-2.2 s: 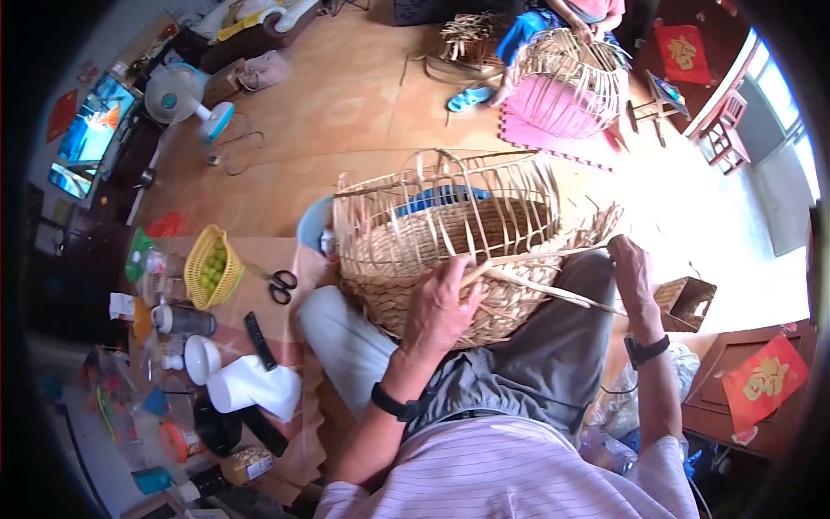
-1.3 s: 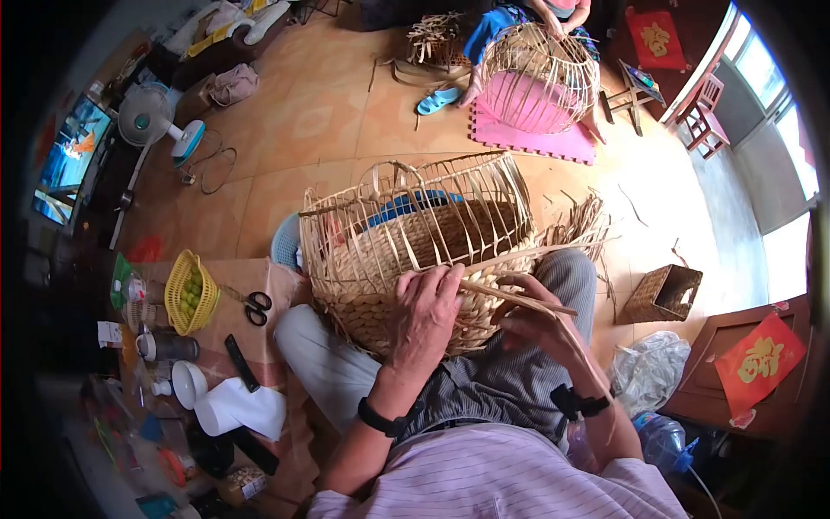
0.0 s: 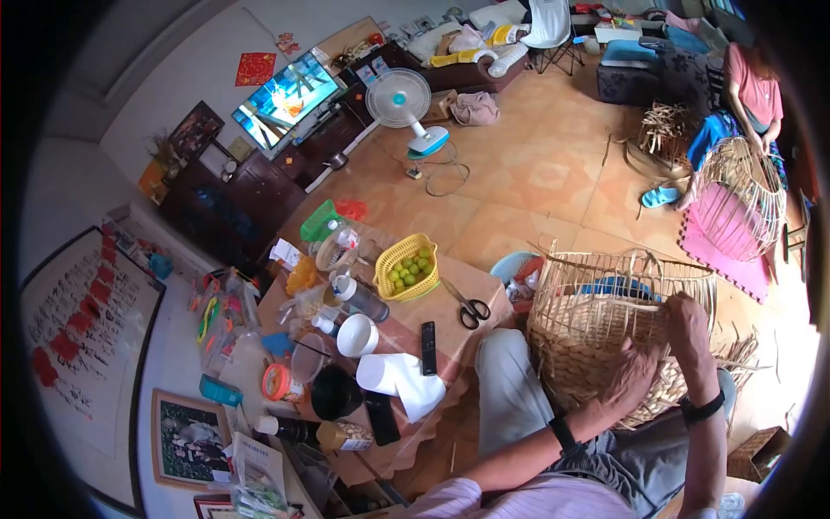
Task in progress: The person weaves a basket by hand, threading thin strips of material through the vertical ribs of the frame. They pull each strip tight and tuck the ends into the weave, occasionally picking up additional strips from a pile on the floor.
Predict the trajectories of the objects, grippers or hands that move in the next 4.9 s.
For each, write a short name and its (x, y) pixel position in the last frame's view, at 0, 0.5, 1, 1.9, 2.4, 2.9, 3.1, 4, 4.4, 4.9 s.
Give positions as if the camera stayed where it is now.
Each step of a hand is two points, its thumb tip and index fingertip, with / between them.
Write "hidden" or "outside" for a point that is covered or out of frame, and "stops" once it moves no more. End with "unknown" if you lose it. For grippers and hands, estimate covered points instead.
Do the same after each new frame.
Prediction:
large partly woven basket: (617, 331) (620, 332) (622, 333) (640, 329) (644, 324) (641, 324) (632, 327) (631, 327) (637, 324) (635, 332)
dried weaving strip: (642, 306) (691, 328) (697, 307) (716, 357) (707, 371) hidden hidden hidden hidden hidden
dried weaving strip: hidden hidden hidden (685, 398) (692, 403) (689, 396) (688, 396) (686, 393) (651, 390) (666, 413)
left hand: (656, 361)/(653, 354) (657, 358)/(656, 345) (656, 355)/(656, 345) (643, 354)/(654, 342) (655, 365)/(667, 350) (667, 358)/(665, 352) (667, 358)/(663, 349) (665, 361)/(659, 363) (619, 359)/(623, 353) (608, 364)/(628, 351)
right hand: (668, 311)/(669, 310) (706, 332)/(705, 324) (713, 308)/(711, 313) (719, 352)/(709, 359) (741, 344)/(763, 338) (684, 364)/(687, 353) (687, 368)/(690, 358) (685, 343)/(691, 351) (660, 353)/(669, 348) (644, 398)/(651, 390)

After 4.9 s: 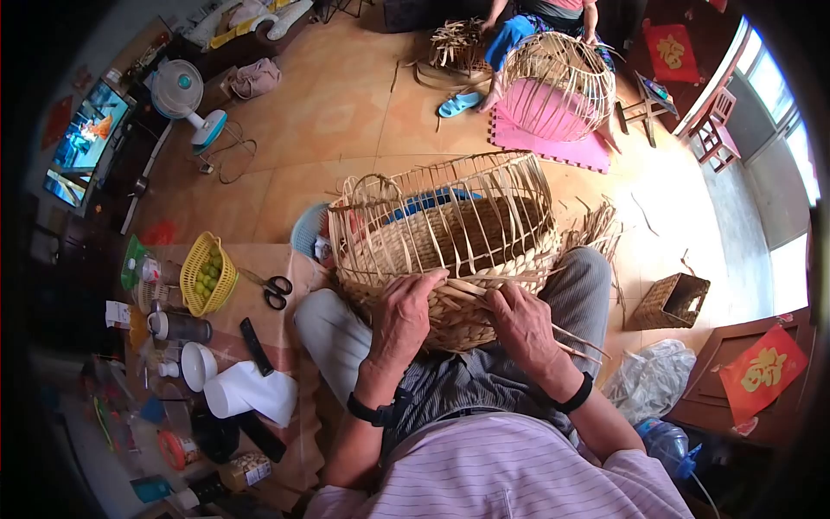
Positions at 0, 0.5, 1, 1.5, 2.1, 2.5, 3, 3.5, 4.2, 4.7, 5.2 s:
large partly woven basket: (444, 247) (446, 246) (446, 243) (426, 249) (422, 255) (426, 252) (427, 251) (427, 253) (430, 253) (446, 244) (477, 236)
dried weaving strip: (525, 318) (534, 332) (511, 195) (409, 208) (420, 218) (470, 256) (511, 258) (522, 256) (522, 256) (522, 256) hidden
dried weaving strip: hidden hidden hidden hidden hidden hidden (505, 318) (491, 311) (488, 323) (502, 308) (576, 290)
left hand: (424, 293)/(441, 271) (450, 302)/(452, 273) (447, 293)/(438, 268) (462, 302)/(440, 256) (456, 302)/(442, 260) (451, 291)/(444, 260) (441, 281)/(440, 263) (447, 294)/(452, 271) (457, 283)/(462, 266) (448, 281)/(451, 265) (447, 281)/(447, 273)
right hand: (491, 310)/(494, 300) (558, 343)/(552, 359) (480, 220)/(473, 222) (439, 220)/(446, 216) (466, 237)/(469, 215) (517, 286)/(520, 276) (545, 251)/(535, 258) (507, 292)/(497, 304) (495, 334)/(502, 357) (532, 316)/(533, 311) (507, 295)/(508, 282)

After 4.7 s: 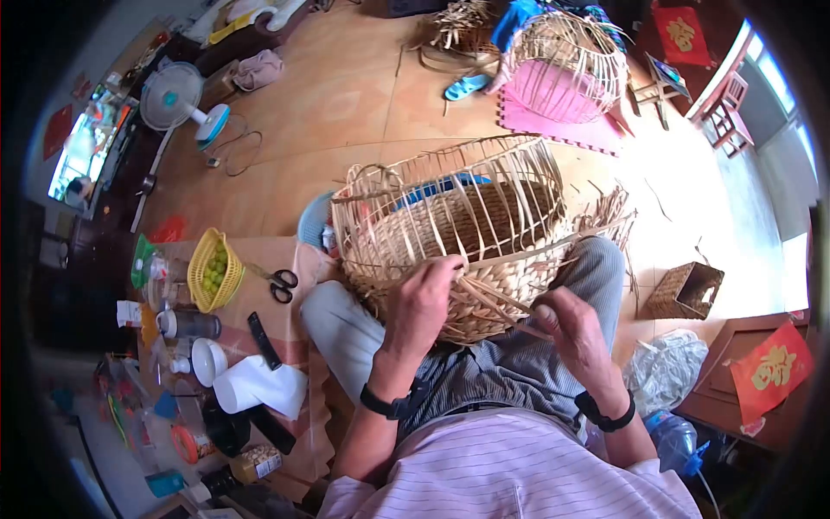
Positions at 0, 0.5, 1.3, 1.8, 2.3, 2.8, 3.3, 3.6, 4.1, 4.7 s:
large partly woven basket: (450, 236) (483, 226) (496, 221) (493, 220) (491, 218) (477, 210) (450, 227) (435, 237) (430, 241) (429, 243)
dried weaving strip: (508, 304) (587, 284) (529, 308) (516, 336) (525, 354) (552, 302) (552, 292) (542, 294) (540, 305) (567, 285)
long dried reed strip: hidden hidden hidden (600, 301) (592, 306) (612, 295) (634, 281) (646, 252) (589, 237) (487, 254)
left hand: (453, 275)/(456, 258) (451, 274)/(452, 266) (439, 266)/(427, 265) (430, 271)/(421, 272) (431, 273)/(425, 274) (446, 270)/(448, 271) (453, 269)/(449, 265) (446, 276)/(440, 265) (458, 268)/(453, 271) (450, 268)/(456, 263)
right hand: (540, 311)/(541, 306) (514, 289)/(515, 275) (623, 318)/(622, 321) (596, 317)/(596, 312) (594, 311)/(593, 308) (598, 302)/(593, 298) (642, 282)/(641, 275) (643, 254)/(644, 239) (601, 248)/(596, 237) (484, 263)/(488, 258)

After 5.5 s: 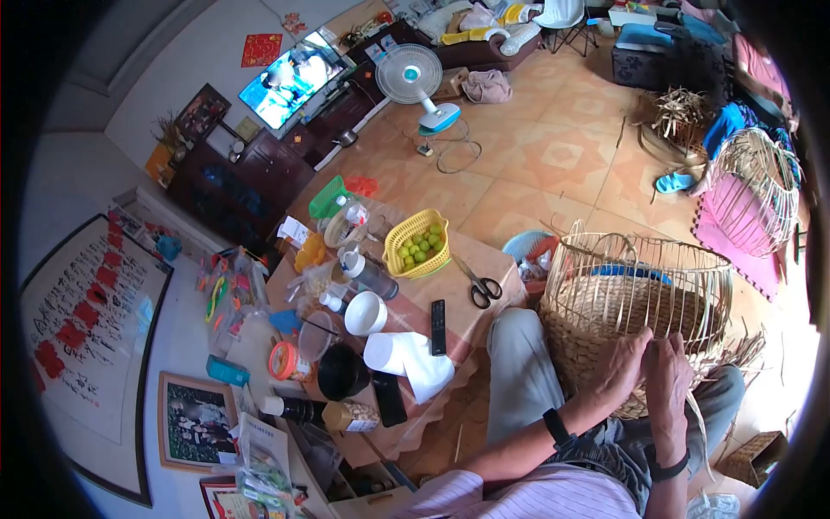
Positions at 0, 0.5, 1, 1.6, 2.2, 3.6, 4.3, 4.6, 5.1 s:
large partly woven basket: (634, 319) (635, 320) (637, 321) (639, 322) (646, 322) (659, 315) (658, 318) (653, 322) (651, 323)
dried weaving strip: (694, 406) (689, 405) (692, 407) (692, 406) (702, 415) (715, 396) (708, 392) (704, 387) (706, 382)
long dried reed strip: (661, 344) (657, 344) (656, 343) (655, 344) (664, 345) (704, 393) (699, 403) (696, 398) (695, 388)
right hand: (654, 357)/(658, 348) (655, 351)/(660, 347) (652, 351)/(658, 345) (653, 349)/(659, 345) (652, 357)/(664, 350) (670, 388)/(677, 373) (647, 396)/(672, 374) (660, 389)/(668, 378) (638, 398)/(644, 397)

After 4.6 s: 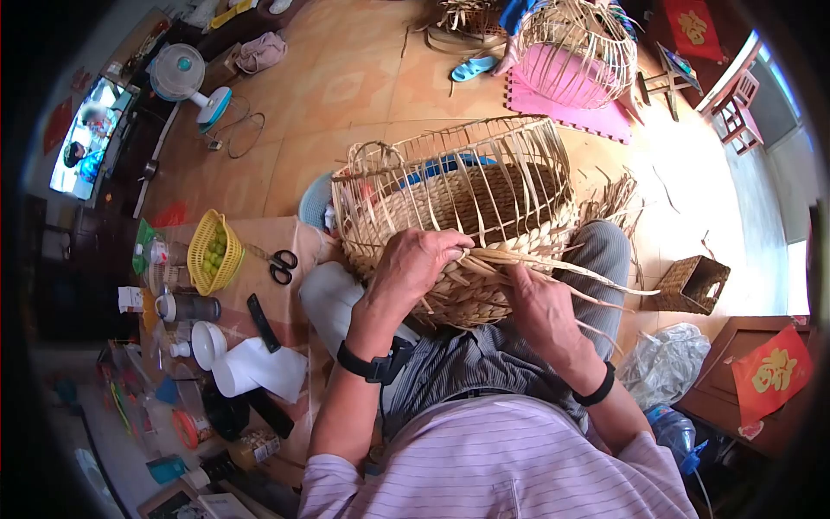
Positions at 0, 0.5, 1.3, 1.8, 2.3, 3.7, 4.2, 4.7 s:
large partly woven basket: (454, 221) (453, 222) (454, 217) (435, 224) (436, 226) (434, 227) (450, 219) (461, 215)
dried weaving strip: (564, 266) (564, 259) (605, 278) hidden hidden hidden hidden hidden
left hand: (461, 253)/(465, 240) (460, 254)/(462, 243) (462, 257)/(461, 247) (479, 272)/(462, 225) (468, 266)/(460, 226) (474, 269)/(477, 234) (458, 261)/(479, 236) (473, 265)/(488, 239)
right hand: (507, 286)/(509, 272) (474, 313)/(481, 310) (495, 274)/(515, 248) (492, 195)/(490, 203) (478, 205)/(475, 201) (516, 239)/(516, 245) (572, 226)/(559, 241) (527, 315)/(520, 315)

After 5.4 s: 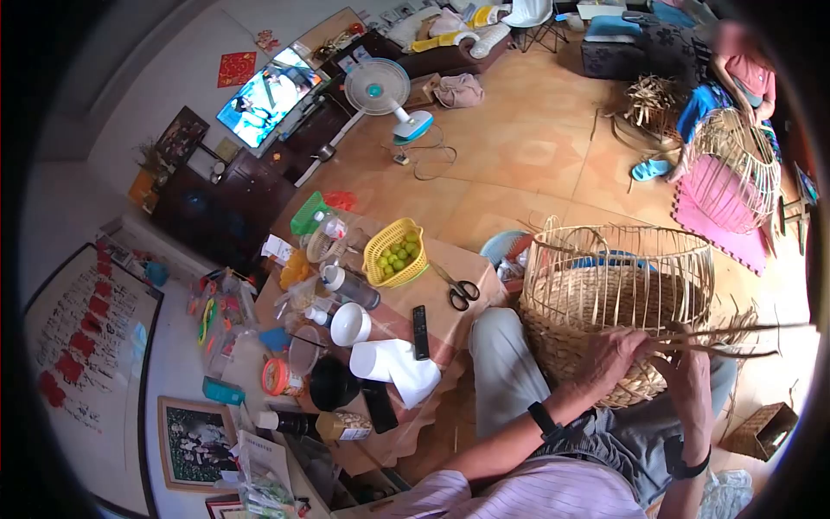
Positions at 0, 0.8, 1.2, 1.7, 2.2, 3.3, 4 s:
left hand: (640, 348)/(642, 338) (627, 359)/(642, 330) (627, 369)/(637, 342) (633, 357)/(638, 338) (643, 352)/(651, 335) (653, 338)/(656, 336) (655, 346)/(657, 334)
right hand: (659, 359)/(672, 336) (655, 339)/(663, 333) (651, 345)/(657, 336) (653, 349)/(658, 338) (653, 353)/(655, 343) (666, 349)/(666, 330) (666, 342)/(670, 334)

